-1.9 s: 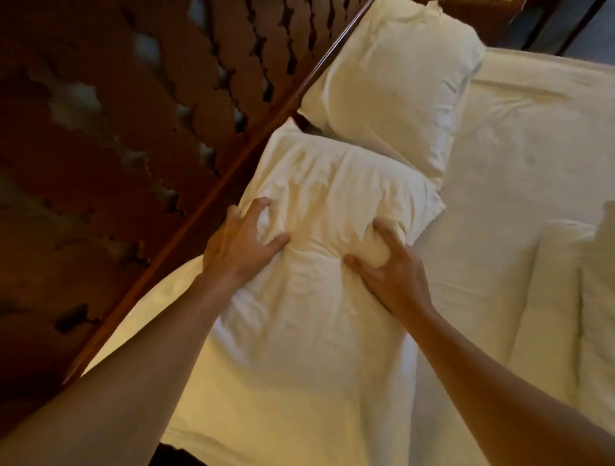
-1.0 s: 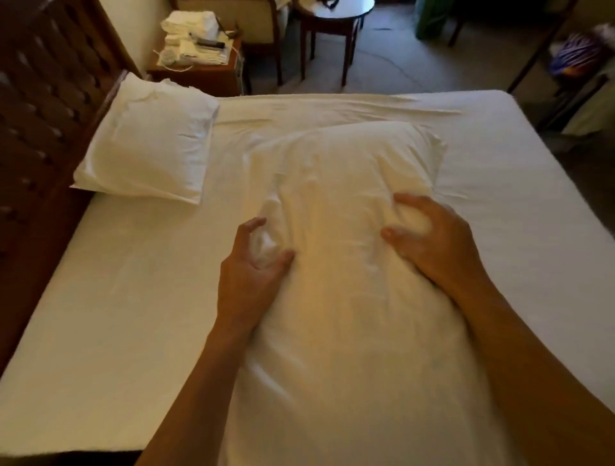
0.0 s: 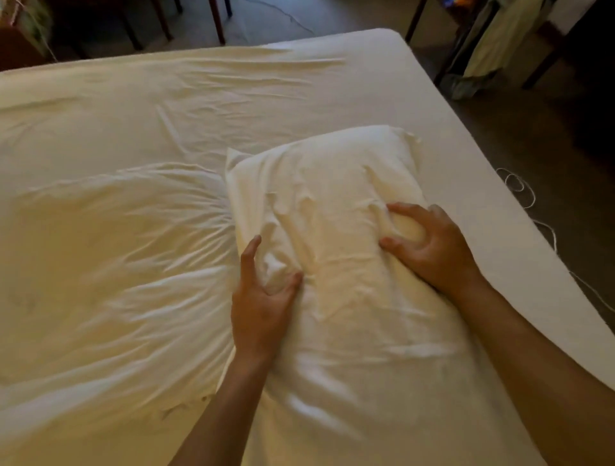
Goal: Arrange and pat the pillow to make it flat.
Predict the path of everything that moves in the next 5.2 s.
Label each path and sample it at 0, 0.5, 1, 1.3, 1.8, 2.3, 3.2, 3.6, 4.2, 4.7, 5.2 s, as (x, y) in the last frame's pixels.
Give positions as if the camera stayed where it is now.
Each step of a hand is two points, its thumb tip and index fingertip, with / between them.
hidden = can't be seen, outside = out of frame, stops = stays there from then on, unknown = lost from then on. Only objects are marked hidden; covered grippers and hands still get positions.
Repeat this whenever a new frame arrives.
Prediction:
white pillow: (351, 303) (342, 302) (342, 249) (342, 249) (342, 249) (342, 249) (342, 249) (342, 249) hidden hidden hidden
folded white duvet: (115, 298) (115, 298) (115, 298) (115, 298) (184, 279) (182, 286) outside hidden hidden outside outside
left hand: (300, 271)/(259, 236) (317, 283)/(294, 258) (174, 181)/(162, 159) (133, 173)/(127, 157) (145, 198)/(157, 203) (150, 212)/(142, 215) outside unknown
right hand: (383, 239)/(390, 205) (365, 259)/(377, 236) (221, 185)/(232, 158) (149, 172)/(162, 149) (145, 196)/(158, 198) (151, 206)/(165, 210) outside unknown

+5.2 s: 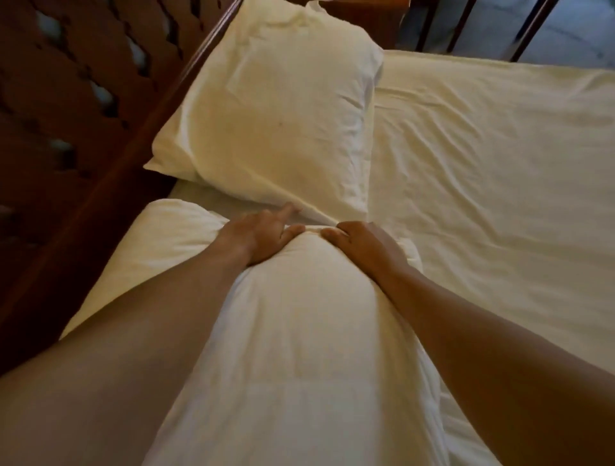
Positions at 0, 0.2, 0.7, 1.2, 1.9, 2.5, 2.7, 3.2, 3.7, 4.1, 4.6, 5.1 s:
folded white duvet: (288, 356) (282, 358) (238, 412) outside (240, 395) (238, 387) (216, 407) stops
left hand: (302, 223)/(298, 206) (296, 210)/(298, 196) (189, 361)/(193, 303) outside outside outside (33, 452)/(4, 399) outside outside unknown
right hand: (325, 229)/(339, 251) (332, 228)/(343, 248) (272, 407)/(288, 328) outside outside outside/(11, 452) (57, 388)/(55, 325) (145, 441)/(174, 355) outside unknown

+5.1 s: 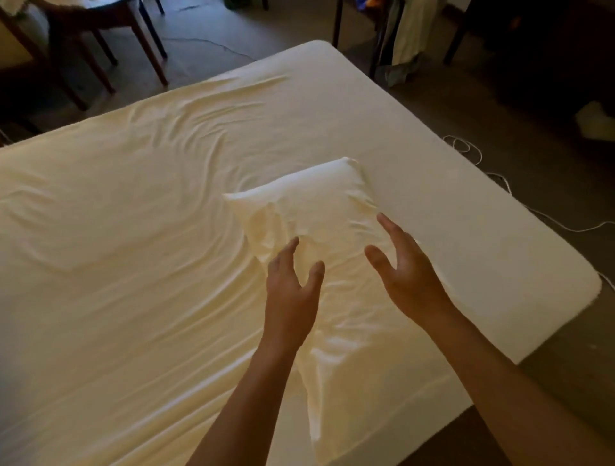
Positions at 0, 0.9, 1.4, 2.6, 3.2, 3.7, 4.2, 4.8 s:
white pillow: (346, 288) (342, 267) (342, 275) outside outside outside outside outside
left hand: (319, 261)/(296, 235) (335, 270)/(303, 250) (327, 269)/(287, 253) outside outside outside outside outside
right hand: (370, 243)/(380, 212) (365, 256)/(380, 230) (363, 256)/(379, 225) outside outside outside outside outside

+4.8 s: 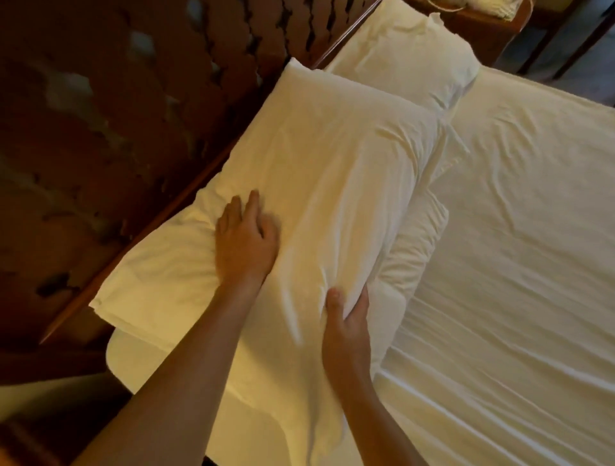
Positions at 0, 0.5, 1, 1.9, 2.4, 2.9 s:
white pillow: (303, 226) (296, 240) (286, 229) (281, 227) (294, 223) (294, 223)
left hand: (262, 216)/(252, 194) (263, 380)/(228, 344) (257, 351)/(247, 327) (186, 208)/(143, 192) (292, 193)/(276, 164) (291, 205)/(276, 177)
right hand: (336, 285)/(362, 273) (331, 371)/(360, 320) (306, 413)/(327, 344) (297, 221)/(312, 205) (342, 120)/(356, 104) (398, 205)/(412, 204)

